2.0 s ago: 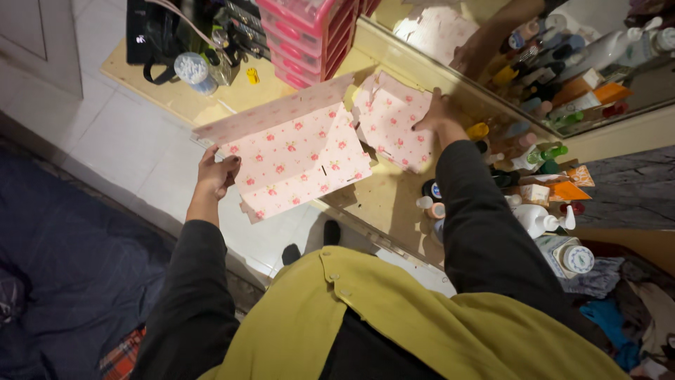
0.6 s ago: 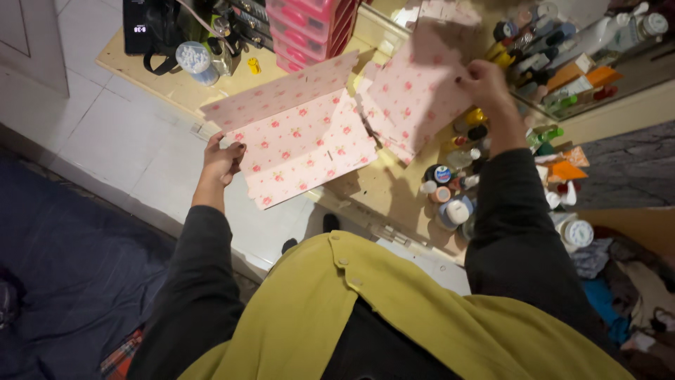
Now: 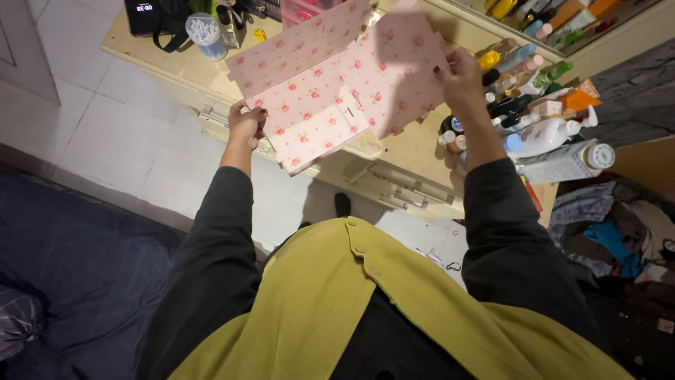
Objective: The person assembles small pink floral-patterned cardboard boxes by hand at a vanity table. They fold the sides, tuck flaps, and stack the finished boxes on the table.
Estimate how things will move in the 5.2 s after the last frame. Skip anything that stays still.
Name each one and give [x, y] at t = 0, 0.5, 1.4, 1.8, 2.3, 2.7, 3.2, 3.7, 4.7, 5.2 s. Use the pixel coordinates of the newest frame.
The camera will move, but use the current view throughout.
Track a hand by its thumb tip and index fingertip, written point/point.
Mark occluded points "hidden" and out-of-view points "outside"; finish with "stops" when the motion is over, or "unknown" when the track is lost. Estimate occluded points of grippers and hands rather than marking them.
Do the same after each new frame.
pink floral cardboard panel with tabs: [397, 70] [395, 69] [424, 72] [397, 89] [383, 89] [373, 93] [418, 61] [382, 69] [378, 75] [373, 79]
right hand: [436, 68]/[440, 62] [435, 70]/[439, 67] [447, 97]/[451, 87] [412, 120]/[420, 101] [424, 84]/[426, 79] [412, 89]/[411, 85] [426, 115]/[428, 89] [378, 123]/[382, 112] [377, 130]/[381, 121] [374, 134]/[376, 125]

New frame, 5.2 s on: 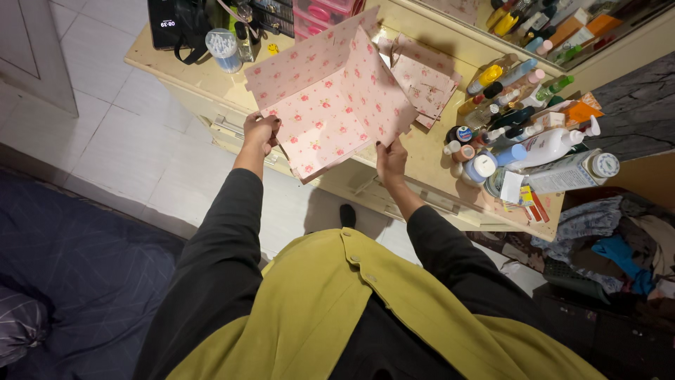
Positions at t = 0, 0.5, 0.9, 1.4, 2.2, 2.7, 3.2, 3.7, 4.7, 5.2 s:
partly assembled pink floral cardboard box: [313, 100] [312, 96] [316, 101] [310, 101] [311, 105] [309, 97] [311, 99] [313, 99] [305, 104] [301, 107]
pink floral cardboard panel with tabs: [378, 90] [370, 89] [375, 88] [368, 85] [379, 83] [382, 84] [379, 87] [377, 86] [367, 84] [363, 79]
left hand: [277, 120]/[267, 113] [277, 119]/[264, 112] [310, 65]/[295, 32] [324, 44]/[325, 33] [323, 53]/[324, 28] [287, 133]/[277, 128] [288, 133]/[282, 130] [285, 133]/[282, 130] [273, 140]/[270, 134] [274, 139]/[271, 134]
right hand: [379, 143]/[381, 134] [374, 131]/[372, 133] [375, 131]/[372, 135] [373, 130]/[371, 132] [375, 129]/[371, 130] [376, 132]/[374, 133] [403, 98]/[407, 83] [393, 72]/[391, 74] [387, 57]/[382, 64] [376, 59]/[364, 53]

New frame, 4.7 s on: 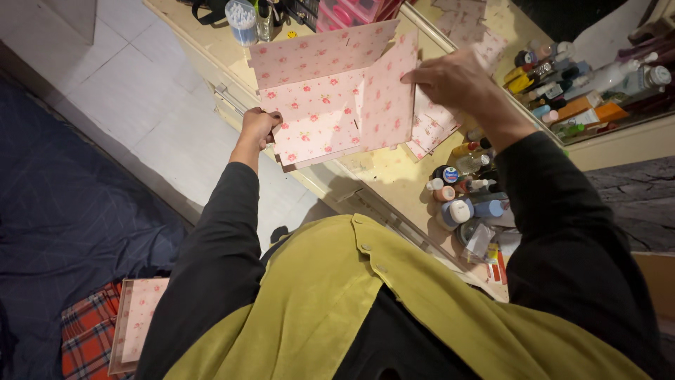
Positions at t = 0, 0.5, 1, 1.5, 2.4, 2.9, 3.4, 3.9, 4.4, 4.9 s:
partly assembled pink floral cardboard box: [320, 95] [316, 96] [315, 95] [316, 93] [319, 93] [317, 89] [317, 91] [319, 93] [313, 61] [316, 57]
pink floral cardboard panel with tabs: [387, 95] [385, 88] [379, 88] [375, 89] [373, 91] [374, 91] [377, 93] [416, 86] [340, 114] [316, 116]
left hand: [278, 119]/[276, 113] [279, 119]/[277, 112] [279, 118]/[277, 112] [278, 117]/[277, 111] [281, 117]/[279, 112] [281, 109]/[249, 98] [282, 114]/[256, 90] [278, 115]/[256, 90] [272, 117]/[255, 93] [263, 118]/[256, 92]
right hand: [415, 76]/[407, 81] [403, 74]/[394, 65] [391, 72]/[384, 59] [387, 73]/[380, 60] [379, 69]/[370, 56] [383, 72]/[372, 60] [390, 73]/[378, 61] [455, 81]/[462, 54] [378, 107]/[379, 92] [351, 104]/[350, 89]

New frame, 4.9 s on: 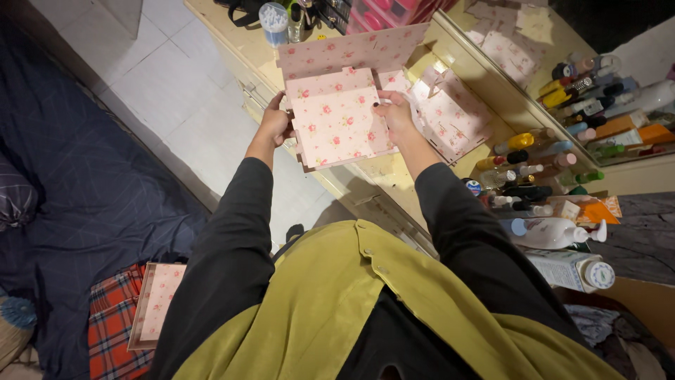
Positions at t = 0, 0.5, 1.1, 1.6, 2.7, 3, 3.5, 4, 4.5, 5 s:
partly assembled pink floral cardboard box: [343, 60] [327, 73] [371, 65] [382, 60] [386, 53] [392, 49] [387, 53] [366, 64] [375, 60] [399, 86]
pink floral cardboard panel with tabs: [340, 118] [363, 122] [372, 117] [372, 115] [368, 107] [370, 105] [360, 109] [346, 104] [346, 107] [348, 112]
left hand: [288, 118]/[282, 92] [296, 120]/[282, 92] [314, 119]/[299, 89] [324, 118]/[310, 90] [331, 90]/[328, 92] [332, 88]/[335, 94] [322, 89]/[324, 94] [303, 85]/[306, 95] [305, 86]/[288, 60] [312, 87]/[303, 61]
right hand: [374, 108]/[375, 94] [398, 132]/[397, 121] [388, 150]/[399, 135] [388, 150]/[397, 143] [404, 135]/[389, 130] [406, 136]/[384, 133] [442, 91]/[441, 73] [386, 41]/[363, 28] [387, 47]/[366, 35] outside

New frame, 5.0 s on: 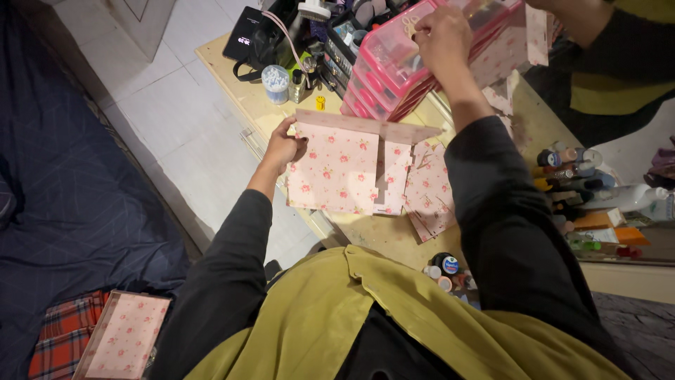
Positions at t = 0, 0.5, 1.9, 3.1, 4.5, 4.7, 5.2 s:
partly assembled pink floral cardboard box: [382, 153] [379, 160] [366, 155] [362, 155] [398, 156] [407, 150] [412, 133]
pink floral cardboard panel with tabs: [333, 169] [334, 176] [329, 184] [328, 185] [350, 172] [362, 169] [370, 161]
pink floral cardboard panel with slots: [432, 185] [432, 185] [432, 185] [432, 185] [432, 185] [432, 185] [488, 166]
left hand: [304, 143]/[300, 119] [303, 151]/[300, 129] [296, 164]/[294, 139] [294, 154]/[289, 134] [315, 145]/[317, 126] [328, 142]/[328, 124] [337, 136]/[335, 117]
right hand: [421, 34]/[420, 29] [421, 27]/[420, 25] [334, 128]/[329, 127] [343, 136]/[339, 136] [464, 132]/[456, 122] [502, 163]/[503, 161] [462, 192]/[476, 202]

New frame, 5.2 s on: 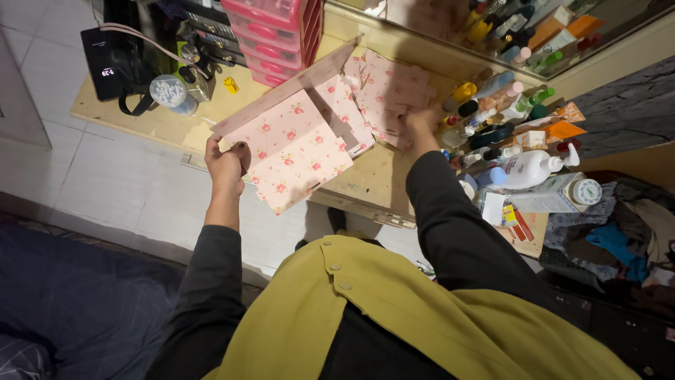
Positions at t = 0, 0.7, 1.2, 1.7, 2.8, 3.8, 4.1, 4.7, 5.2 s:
partly assembled pink floral cardboard box: [311, 97] [304, 97] [295, 92] [272, 88] [244, 101] [244, 111] [242, 114] [241, 114] [236, 116]
pink floral cardboard panel with tabs: [290, 151] [285, 151] [283, 150] [270, 148] [241, 148] [246, 149] stops
pink floral cardboard panel with slots: [393, 95] [399, 92] [391, 106] [361, 116] [301, 115] [289, 116] [291, 118] [279, 121] [278, 124]
left hand: [241, 150]/[226, 132] [232, 148]/[217, 132] [234, 145]/[218, 131] [217, 145]/[200, 131] [188, 141]/[187, 129] [188, 139]/[176, 126] [189, 138]/[180, 126] [188, 140]/[177, 124] [190, 145]/[173, 129]
right hand: [401, 113]/[420, 113] [422, 104]/[426, 100] [430, 115]/[430, 108] [400, 119]/[399, 113] [324, 124]/[324, 114] [302, 125]/[301, 128] [305, 124]/[301, 129] [287, 132]/[295, 139] [290, 130]/[297, 136]

